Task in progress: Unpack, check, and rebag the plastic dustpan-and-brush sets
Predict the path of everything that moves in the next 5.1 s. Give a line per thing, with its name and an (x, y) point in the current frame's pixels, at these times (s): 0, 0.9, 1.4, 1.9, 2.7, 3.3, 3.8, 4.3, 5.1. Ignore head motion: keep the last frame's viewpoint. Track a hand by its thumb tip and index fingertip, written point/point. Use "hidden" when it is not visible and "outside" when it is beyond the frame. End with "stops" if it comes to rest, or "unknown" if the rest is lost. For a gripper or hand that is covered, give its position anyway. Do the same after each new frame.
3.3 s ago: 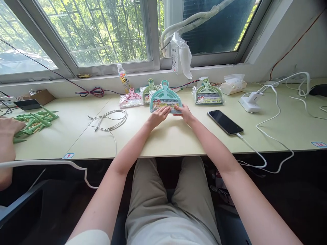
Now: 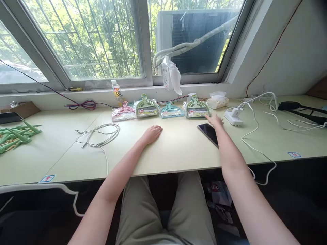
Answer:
green plastic dustpan: (197, 108) (172, 111) (156, 113) (151, 123) (153, 121) (156, 118) (167, 110) (163, 114) (153, 120)
green hand brush with grey bristles: (197, 109) (173, 112) (157, 114) (151, 123) (154, 121) (156, 118) (167, 111) (163, 116) (154, 122)
colourful paper label card: (197, 112) (176, 117) (160, 121) (152, 131) (156, 127) (158, 126) (169, 118) (164, 124) (189, 128)
clear plastic bag: (197, 108) (173, 111) (156, 113) (150, 123) (152, 120) (152, 115) (99, 122) (101, 132) (101, 132)
left hand: (160, 132)/(163, 130) (160, 132)/(164, 128) (135, 111)/(145, 113) (144, 118)/(142, 117) (140, 113)/(142, 117) (140, 113)/(144, 116) (100, 128)/(80, 130) (153, 116)/(152, 111) (147, 117)/(147, 113)

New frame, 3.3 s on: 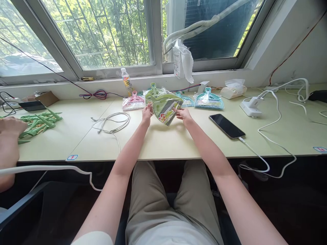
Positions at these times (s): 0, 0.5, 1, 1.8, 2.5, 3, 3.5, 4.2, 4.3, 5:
green plastic dustpan: (165, 107) (177, 99) (172, 103) (163, 109) (153, 117) (146, 122) (150, 126) (159, 127) (159, 128) (178, 131)
green hand brush with grey bristles: (166, 108) (177, 100) (172, 105) (164, 112) (174, 118) (181, 122) (184, 124) (188, 126) (189, 127) (181, 128)
colourful paper label card: (169, 114) (180, 106) (176, 110) (203, 114) stops
clear plastic bag: (162, 103) (111, 110) (114, 118) stops
left hand: (149, 102)/(153, 105) (112, 116)/(95, 117) (163, 104)/(162, 100) (157, 105)/(157, 102) unknown
right hand: (173, 109)/(176, 110) (182, 102)/(185, 104) (177, 104)/(181, 106) (174, 105)/(173, 103) unknown

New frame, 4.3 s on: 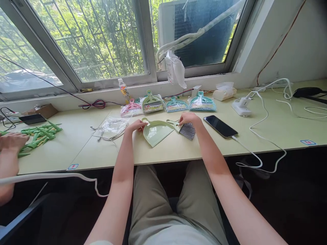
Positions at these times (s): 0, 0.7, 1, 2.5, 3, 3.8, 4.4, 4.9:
green plastic dustpan: (157, 132) (175, 134) (173, 132) (181, 131) (182, 132) (157, 111) (145, 106) (148, 107)
green hand brush with grey bristles: (185, 129) (178, 131) (176, 129) (182, 129) (183, 130) (161, 115) (148, 107) (150, 109)
colourful paper label card: (192, 116) (192, 116) (192, 116) (192, 116) (192, 116) (192, 116) (170, 122) (173, 124)
left hand: (150, 125)/(142, 128) (161, 127)/(161, 130) (155, 122)/(155, 113) (163, 126)/(168, 123) (164, 126)/(168, 125) (160, 115)/(155, 108) (146, 112)/(139, 105) (148, 113)/(140, 106)
right hand: (179, 125)/(180, 124) (173, 124)/(174, 123) (169, 124)/(171, 123) (171, 129)/(174, 124) (171, 132)/(174, 124) (166, 108)/(165, 108) (171, 120)/(169, 120) (173, 125)/(175, 119)

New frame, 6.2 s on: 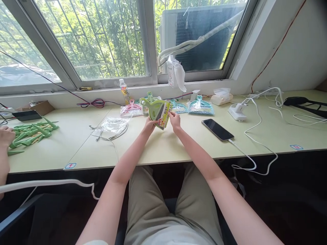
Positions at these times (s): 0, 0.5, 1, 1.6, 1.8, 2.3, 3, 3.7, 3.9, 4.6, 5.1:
green plastic dustpan: (158, 112) (161, 114) (159, 112) (160, 112) (159, 112) (160, 112) (157, 110) (161, 110) (165, 110) (165, 115) (166, 114)
green hand brush with grey bristles: (158, 112) (161, 114) (160, 112) (161, 112) (160, 113) (160, 112) (158, 110) (162, 110) (166, 110) (165, 113) (166, 113)
colourful paper label card: (164, 116) (167, 119) (167, 117) (168, 117) (176, 113) (165, 116) (165, 114) (168, 114) (172, 113) stops
clear plastic bag: (113, 126) (113, 126) (113, 126) (113, 126) (113, 126) (113, 126) (113, 126) (113, 126) (113, 126) (142, 109) (140, 109)

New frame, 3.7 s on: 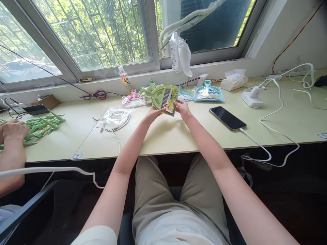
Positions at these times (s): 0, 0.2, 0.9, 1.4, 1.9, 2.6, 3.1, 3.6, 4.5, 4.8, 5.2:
green plastic dustpan: (163, 97) (168, 97) (168, 103) (170, 103) (165, 104) (166, 102) (165, 102) (163, 102) (163, 100) (162, 100) (163, 97)
clear plastic bag: (114, 118) (114, 118) (142, 97) (141, 97) (141, 98) (139, 92) (140, 87) (146, 89) (155, 92) (156, 92) (154, 90)

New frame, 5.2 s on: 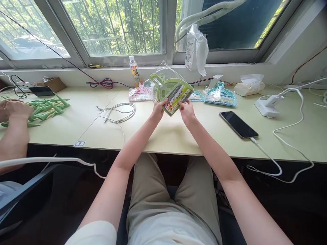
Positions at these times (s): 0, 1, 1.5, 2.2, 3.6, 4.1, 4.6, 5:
green plastic dustpan: (173, 93) (180, 93) (181, 93) (179, 90) (181, 90) (181, 91) (182, 88) (182, 91)
green hand brush with grey bristles: (174, 94) (180, 93) (181, 94) (179, 91) (182, 91) (182, 91) (182, 88) (182, 92)
colourful paper label card: (178, 99) (182, 99) (184, 99) (182, 98) (184, 97) (184, 97) (184, 94) (185, 98)
clear plastic bag: (169, 84) (173, 88) (179, 89) (179, 86) (182, 89) (182, 89) (182, 86) (183, 90)
left hand: (169, 98)/(166, 92) (175, 100)/(156, 92) (174, 103)/(177, 101) (175, 101)/(164, 88) (180, 101)/(172, 93) (177, 100)/(170, 91) unknown
right hand: (178, 102)/(183, 99) (181, 100)/(184, 99) (182, 101)/(184, 100) (184, 98)/(186, 97) (187, 95)/(192, 95) stops

